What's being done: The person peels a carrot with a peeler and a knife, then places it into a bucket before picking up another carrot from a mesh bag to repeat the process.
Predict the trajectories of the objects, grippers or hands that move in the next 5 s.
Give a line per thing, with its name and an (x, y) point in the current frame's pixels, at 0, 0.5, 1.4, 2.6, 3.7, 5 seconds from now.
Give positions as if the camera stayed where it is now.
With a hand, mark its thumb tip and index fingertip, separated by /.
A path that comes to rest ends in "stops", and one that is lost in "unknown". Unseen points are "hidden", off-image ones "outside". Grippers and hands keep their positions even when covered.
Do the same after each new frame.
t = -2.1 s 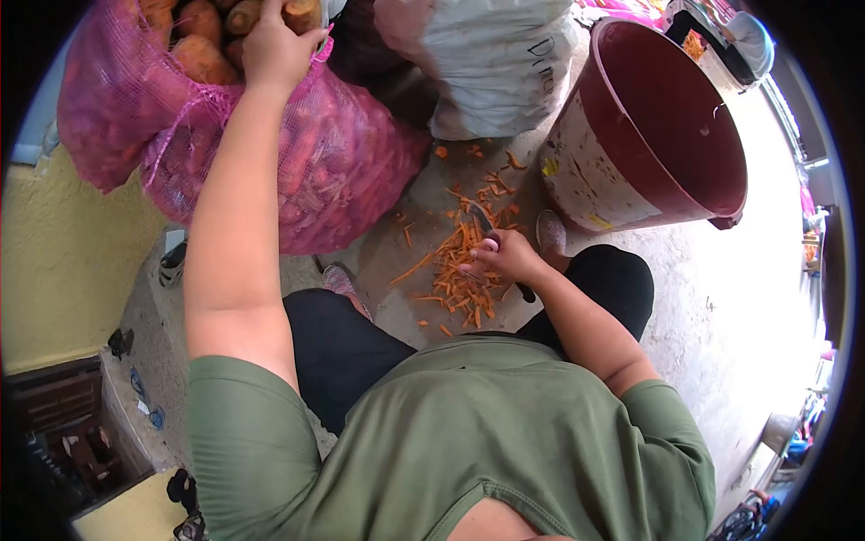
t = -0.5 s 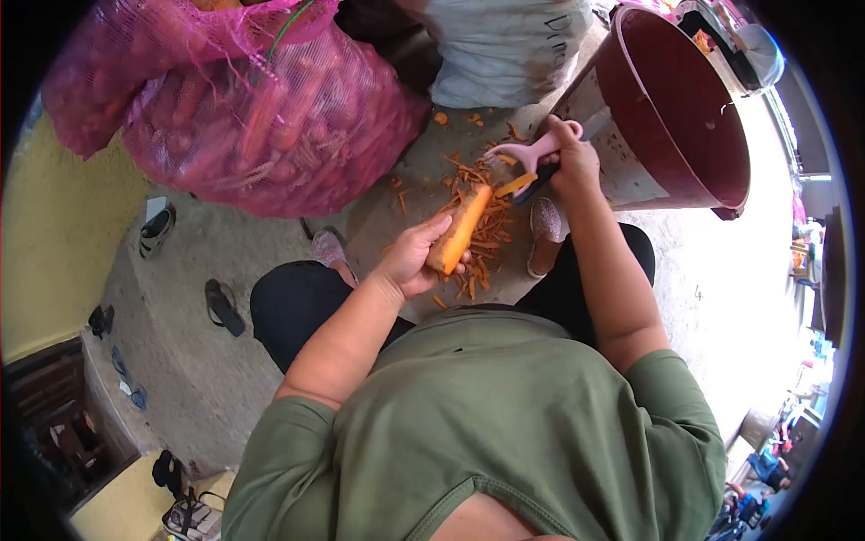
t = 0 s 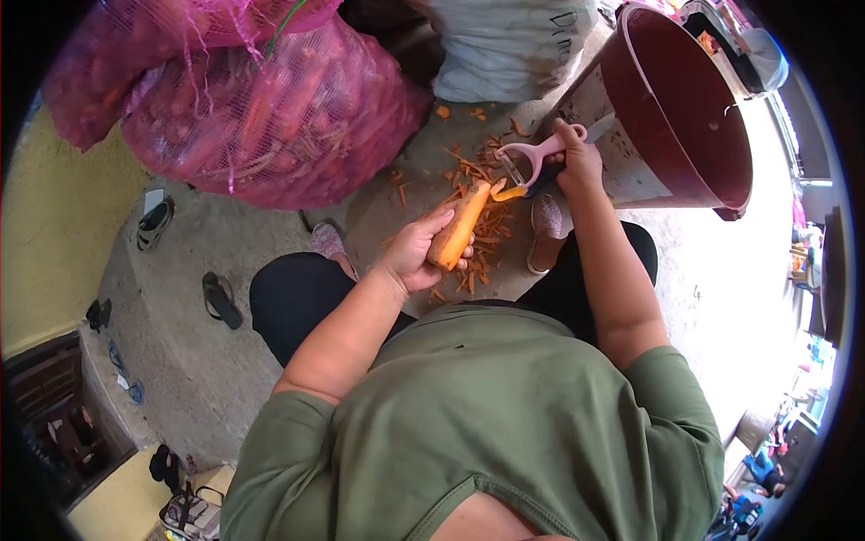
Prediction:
slender carrot: (459, 225) (463, 229) (458, 232) (459, 240) (462, 233) (455, 244)
pink Y-shaped peeler: (538, 151) (524, 155) (529, 161) (509, 180) (481, 226) (505, 187)
knife with dark handle: (570, 156) (547, 167) (545, 177) (541, 173) (520, 175) (529, 190)
left hand: (447, 208)/(472, 208) (451, 213)/(476, 222) (447, 212)/(471, 223) (454, 211)/(477, 223) (453, 209)/(473, 222) (453, 216)/(478, 230)
right hand: (558, 123)/(558, 132) (545, 121)/(546, 133) (542, 131)/(540, 141) (524, 143)/(527, 153) (491, 173)/(495, 182) (519, 145)/(520, 152)

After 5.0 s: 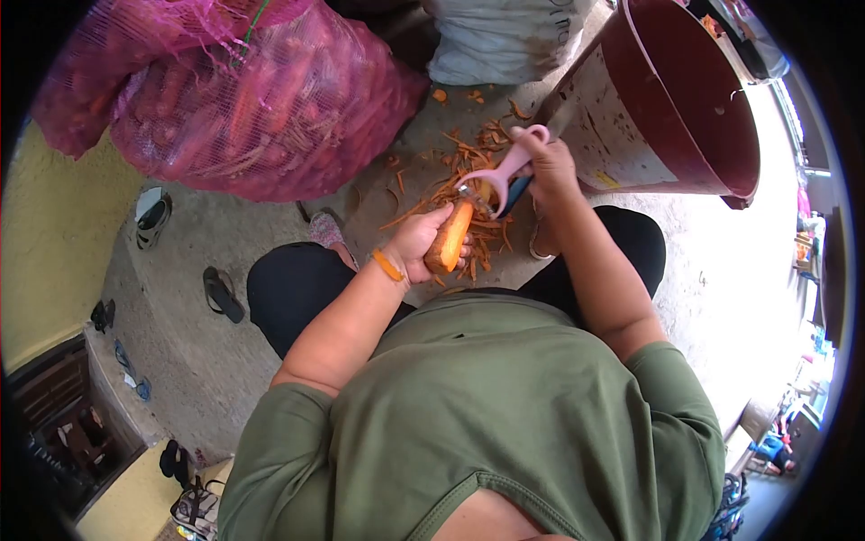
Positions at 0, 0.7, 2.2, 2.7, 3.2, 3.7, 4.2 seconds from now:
slender carrot: (450, 234) (448, 237) (449, 220) (454, 218) (452, 216) (450, 220) (449, 226)
pink Y-shaped peeler: (501, 173) (492, 185) (489, 193) (471, 218) (479, 208) (508, 163) (504, 173)
knife with dark handle: (527, 176) (529, 155) (531, 153) (514, 158) (515, 155) (537, 159) (531, 165)
right hand: (516, 129)/(516, 136) (501, 138)/(506, 148) (500, 143)/(506, 152) (477, 171)/(482, 177) (483, 159)/(489, 165) (522, 124)/(522, 135) (520, 130)/(523, 139)

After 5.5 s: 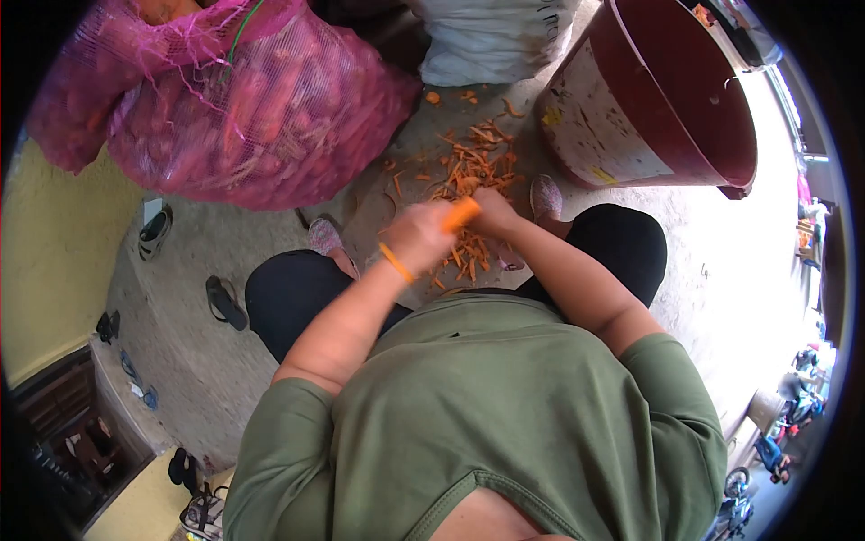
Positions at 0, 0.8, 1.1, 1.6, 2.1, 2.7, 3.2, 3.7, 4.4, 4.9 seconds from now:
slender carrot: (457, 215) (448, 207) (438, 201) (463, 213) (437, 202) (439, 203) (444, 212) (423, 216) (420, 219) (425, 211)
pink Y-shaped peeler: (506, 253) (486, 252) (498, 249) (516, 245) hidden hidden hidden (492, 245) (490, 265) (477, 210)
knife with dark handle: hidden (468, 187) (462, 203) (462, 203) (462, 204) (462, 204) (477, 201) (491, 197) (493, 214) (465, 202)
left hand: (462, 236)/(459, 215) (453, 230)/(445, 208) (448, 219)/(436, 204) (471, 239)/(463, 219) (454, 217)/(440, 195) (452, 221)/(440, 203) (445, 229)/(432, 212) (444, 213)/(441, 208) (440, 209)/(438, 207) (448, 215)/(440, 207)
right hand: (466, 215)/(472, 211) (460, 210)/(470, 209) (469, 212)/(476, 212) (487, 208)/(492, 206) (474, 213)/(477, 211) (471, 218)/(479, 217) (461, 221)/(468, 217) (469, 210)/(477, 212) (472, 239)/(478, 241) (475, 220)/(481, 216)

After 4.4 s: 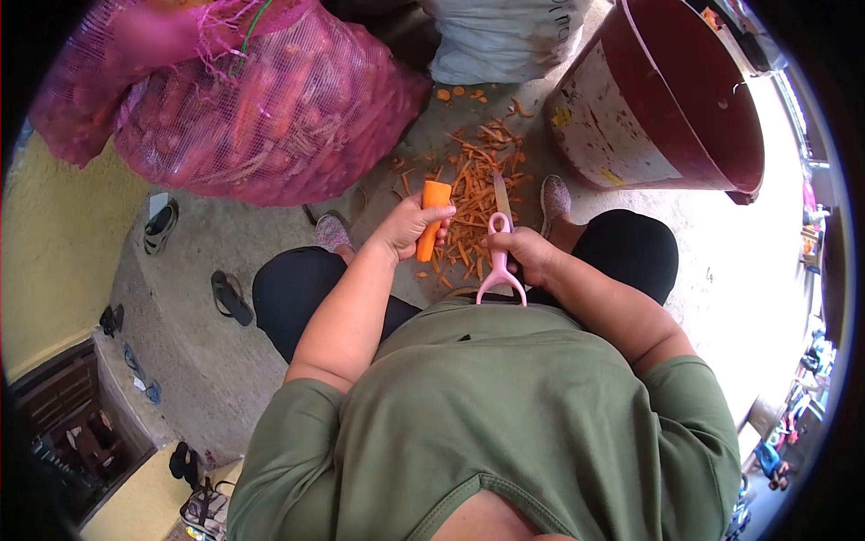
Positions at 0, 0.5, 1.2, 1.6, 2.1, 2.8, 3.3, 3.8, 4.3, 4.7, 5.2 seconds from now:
slender carrot: (431, 218) (436, 210) (446, 212) (468, 215) (741, 83) hidden hidden hidden hidden hidden hidden
thick carrot: outside outside outside outside outside outside hidden (420, 192) (451, 228) (437, 215) (446, 218)
pink Y-shaped peeler: (500, 265) (488, 210) (476, 202) hidden hidden hidden hidden (532, 167) (497, 165) (496, 163) (528, 139)
knife with dark handle: (504, 214) (476, 201) (475, 203) (490, 223) hidden hidden hidden (560, 140) (535, 134) (535, 151) (568, 137)
left hand: (452, 208)/(449, 206) (460, 214)/(452, 206) (466, 217)/(460, 208) (498, 215)/(489, 212) outside outside unknown
right hand: (483, 239)/(489, 241) (486, 220)/(492, 216) (475, 215)/(485, 218) (499, 233)/(507, 226) (497, 219)/(505, 215) (490, 221)/(502, 218) (483, 207)/(496, 211) (538, 121)/(534, 133) (499, 131)/(499, 134) (520, 128)/(518, 137) (546, 116)/(547, 121)

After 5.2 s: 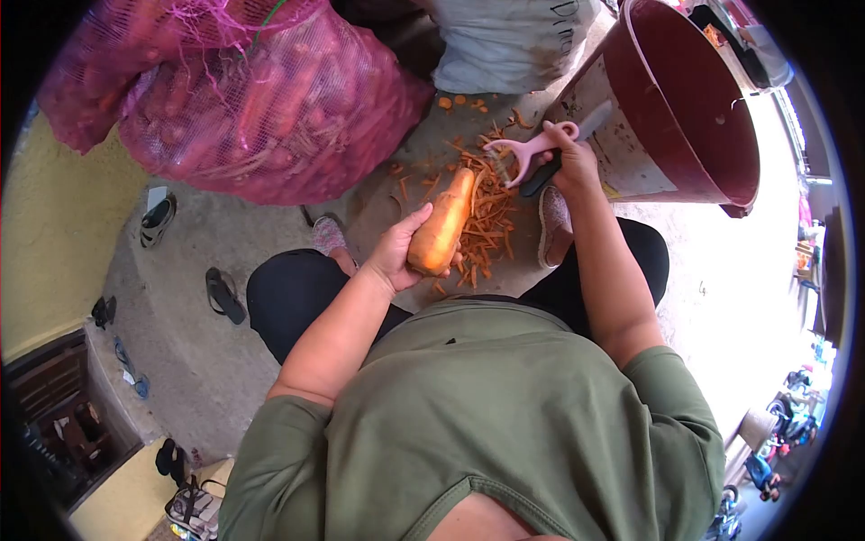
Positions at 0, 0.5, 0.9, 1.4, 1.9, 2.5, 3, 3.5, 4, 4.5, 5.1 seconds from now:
thick carrot: (443, 223) (443, 239) (446, 224) (446, 237) (435, 232) (439, 236) (445, 242) (448, 239) stops
pink Y-shaped peeler: (527, 149) (487, 192) (470, 212) (526, 154) (498, 180) (488, 184) (487, 196) (525, 154) (468, 219) stops
knife with dark handle: (566, 147) (522, 179) (506, 177) (562, 156) (537, 164) (528, 168) (525, 180) (564, 153) (505, 180) (508, 191) (505, 190)
left hand: (423, 202)/(455, 217) (429, 206)/(458, 219) (432, 198)/(461, 207) (430, 210)/(464, 226) (425, 203)/(454, 217) (426, 204)/(456, 218) (449, 236)/(460, 228) (456, 235)/(461, 226) (436, 204)/(465, 214) (428, 198)/(462, 209) (436, 205)/(467, 218)
right hand: (546, 126)/(546, 132) (500, 156)/(499, 159) (485, 171)/(484, 174) (547, 129)/(549, 134) (520, 143)/(519, 151) (507, 148)/(507, 153) (501, 155)/(506, 163) (543, 126)/(546, 134) (482, 173)/(483, 180) (486, 184)/(483, 187) (479, 175)/(483, 181)

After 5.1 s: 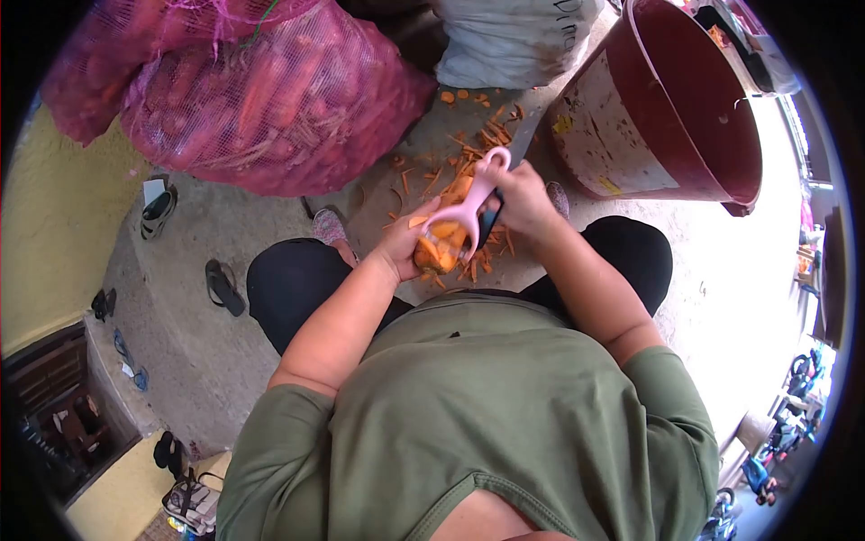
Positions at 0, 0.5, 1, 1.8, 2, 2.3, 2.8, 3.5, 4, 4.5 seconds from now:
pink Y-shaped peeler: (468, 207) (463, 229) (465, 220) (478, 205) (521, 154) (505, 167) (506, 165) (507, 167) (489, 192) (468, 218)
knife with dark handle: (506, 181) (501, 183) (502, 182) (511, 181) (554, 155) (543, 157) (546, 158) (545, 155) (530, 164) (508, 176)
right hand: (480, 165)/(484, 171) (470, 190)/(473, 195) (473, 182)/(475, 186) (488, 166)/(488, 169) (542, 129)/(540, 135) (525, 134)/(524, 140) (528, 136)/(524, 138) (527, 136)/(523, 141) (507, 149)/(505, 157) (483, 168)/(481, 175)

